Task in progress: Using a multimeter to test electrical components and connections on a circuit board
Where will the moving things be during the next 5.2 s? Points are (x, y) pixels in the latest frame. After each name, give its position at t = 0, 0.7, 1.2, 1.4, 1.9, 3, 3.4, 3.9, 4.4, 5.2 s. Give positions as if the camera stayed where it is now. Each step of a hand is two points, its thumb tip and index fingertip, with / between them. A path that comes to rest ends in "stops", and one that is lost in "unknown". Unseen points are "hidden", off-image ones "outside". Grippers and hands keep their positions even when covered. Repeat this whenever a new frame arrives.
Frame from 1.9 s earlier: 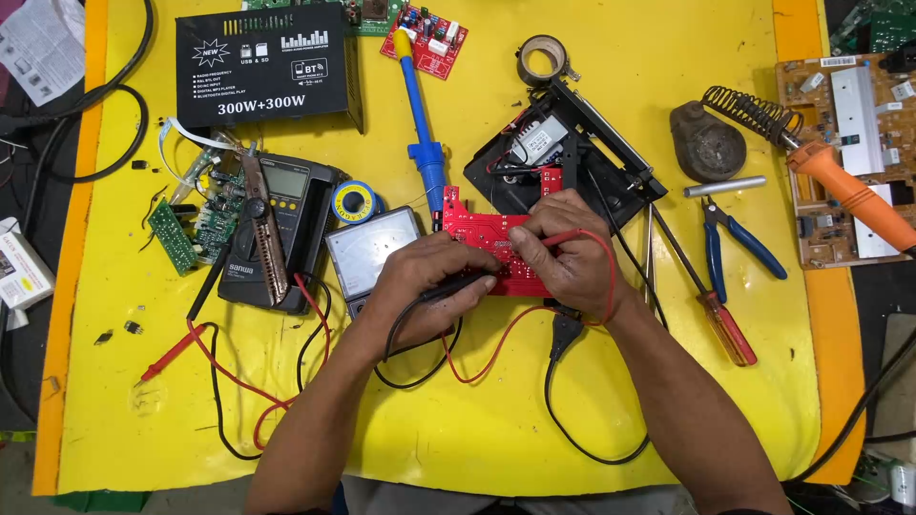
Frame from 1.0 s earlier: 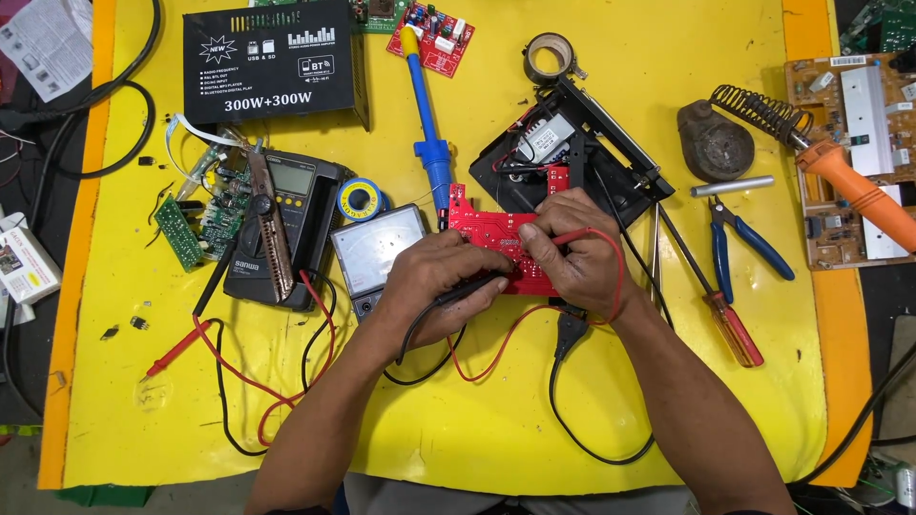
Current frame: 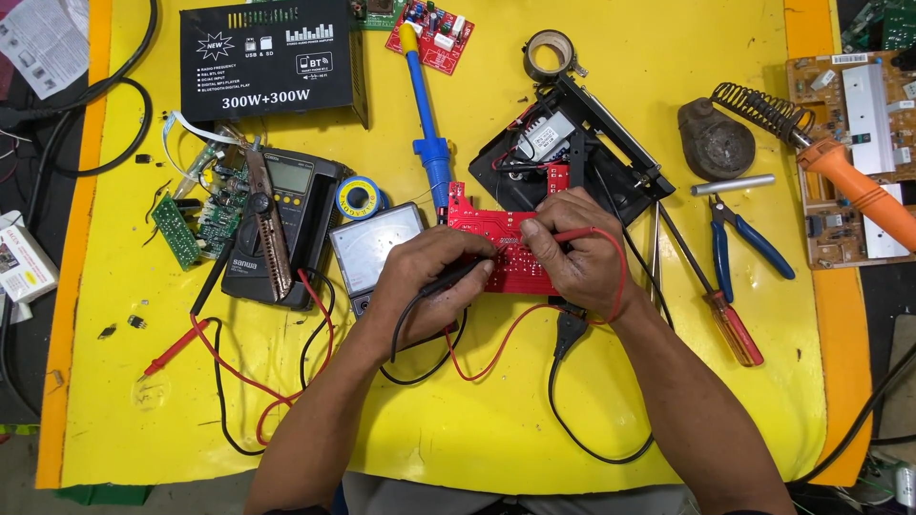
black multimeter probe: (449, 278) (459, 282) (458, 283) (447, 273) (453, 276) (418, 251) (420, 251) (431, 268) (446, 277) (451, 282)
left hand: (488, 264)/(499, 249) (496, 269)/(506, 256) (495, 268)/(504, 256) (482, 257)/(492, 243) (486, 262)/(496, 250) (451, 223)/(454, 210) (456, 224)/(457, 213) (470, 249)/(470, 242) (484, 264)/(489, 257) (491, 270)/(497, 261)
right hand: (529, 221)/(529, 243) (528, 221)/(528, 243) (528, 221)/(528, 243) (528, 222)/(526, 243) (522, 222)/(522, 241) (512, 235)/(513, 242) (512, 235)/(515, 241) (506, 234)/(502, 221) (520, 232)/(516, 239) (510, 236)/(507, 242)

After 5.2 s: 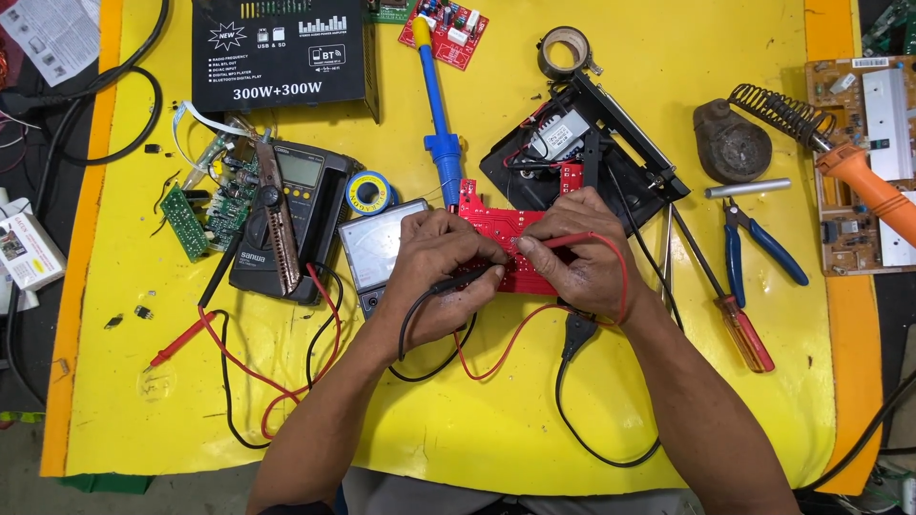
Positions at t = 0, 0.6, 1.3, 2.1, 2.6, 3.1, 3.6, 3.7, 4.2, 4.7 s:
black multimeter probe: (461, 280) (460, 280) (453, 275) (454, 274) (456, 275) (456, 276) (445, 272) (433, 265) stops
red multimeter probe: (563, 240) (561, 240) (560, 242) (561, 239) (560, 241) (559, 241) (559, 241) (562, 240) (548, 255) (545, 257)
left hand: (502, 269)/(508, 260) (503, 269)/(508, 260) (490, 267)/(496, 258) (493, 265)/(498, 256) (495, 266)/(500, 257) (495, 268)/(501, 259) (487, 266)/(494, 255) (477, 249)/(482, 242) (464, 262)/(472, 250) (469, 263)/(472, 251)
right hand: (521, 235)/(518, 241) (519, 237)/(519, 241) (515, 240)/(513, 241) (517, 239)/(515, 243) (517, 240)/(514, 244) (517, 240)/(515, 242) (518, 239)/(514, 239) (519, 237)/(512, 234) (507, 259)/(504, 248) (507, 261)/(506, 254)

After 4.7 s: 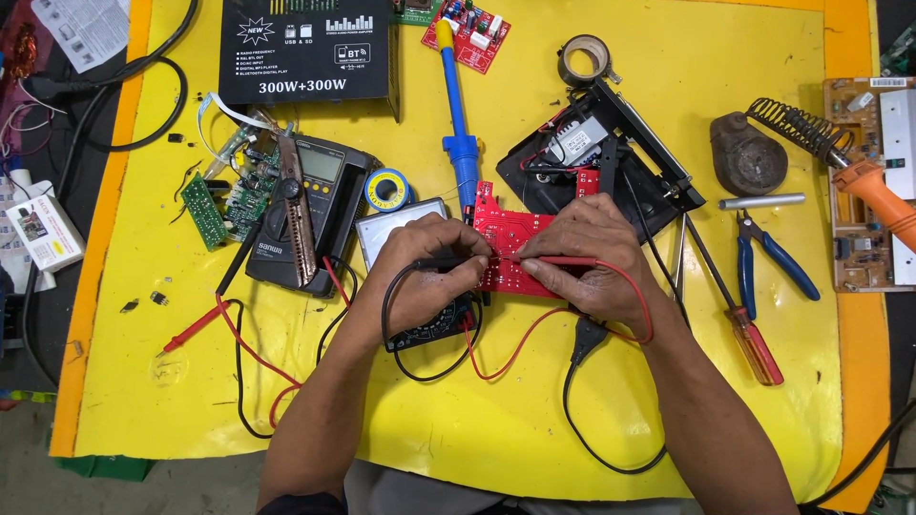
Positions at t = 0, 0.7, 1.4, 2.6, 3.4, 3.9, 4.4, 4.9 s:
black multimeter probe: (442, 263) (443, 263) (431, 258) (483, 285) (496, 290) stops
red multimeter probe: (561, 260) (561, 258) (557, 258) (602, 234) stops
left hand: (484, 262)/(488, 251) (485, 263)/(490, 253) (472, 258)/(477, 248) (519, 271)/(526, 251) (526, 274)/(535, 266) (527, 274)/(536, 266) (534, 281)/(542, 270) (533, 280)/(541, 272)
right hand: (523, 263)/(522, 255) (521, 262)/(519, 251) (523, 260)/(517, 247) (575, 215)/(563, 227) (563, 218)/(557, 247) stops

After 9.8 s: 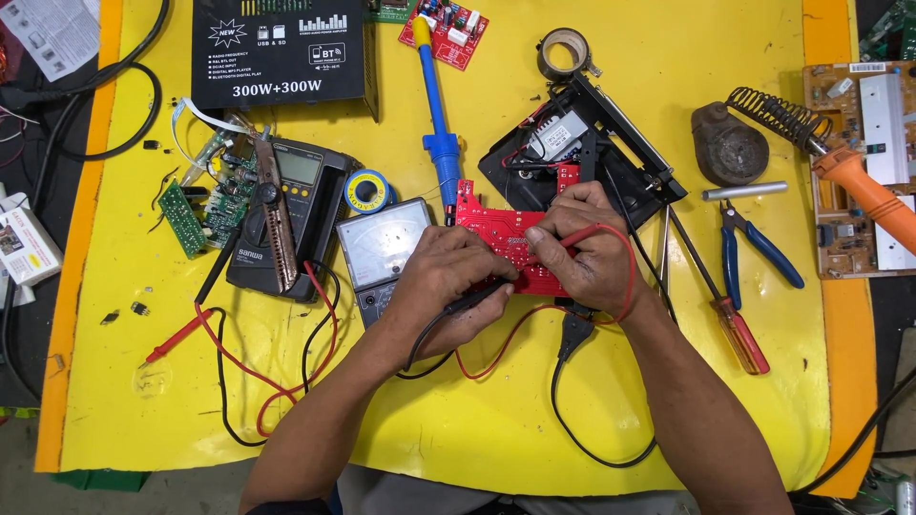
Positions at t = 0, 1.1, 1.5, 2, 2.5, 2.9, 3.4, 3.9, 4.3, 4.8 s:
right hand: (532, 226)/(534, 251) (531, 226)/(533, 251) (539, 220)/(543, 250) (539, 220)/(546, 251) (542, 220)/(548, 250) stops

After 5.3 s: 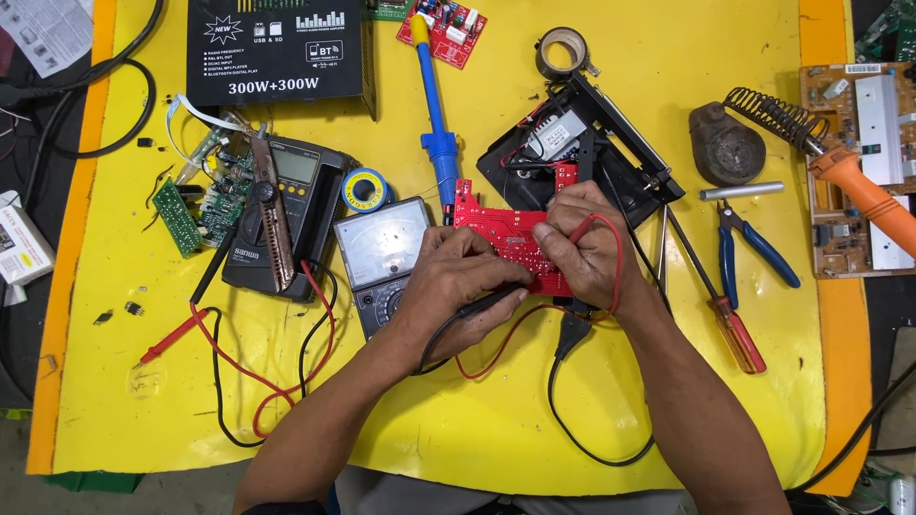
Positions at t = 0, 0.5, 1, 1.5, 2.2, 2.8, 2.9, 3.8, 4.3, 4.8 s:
black multimeter probe: (488, 299) (488, 299) (488, 299) (488, 299) (489, 297) (490, 298) (491, 298) (452, 277) (453, 283) (469, 287)
left hand: (522, 290)/(531, 280) (522, 289)/(532, 279) (520, 286)/(529, 277) (522, 287)/(529, 277) (523, 283)/(530, 273) (523, 285)/(532, 276) (525, 284)/(533, 277) (494, 261)/(500, 248) (493, 281)/(502, 265) (502, 284)/(513, 271)
right hand: (541, 222)/(552, 253) (540, 222)/(551, 253) (546, 220)/(554, 253) (543, 219)/(554, 253) (548, 215)/(555, 249) (546, 215)/(556, 248) (546, 214)/(554, 248) (546, 217)/(541, 238) (525, 238)/(531, 254) (526, 237)/(533, 254)

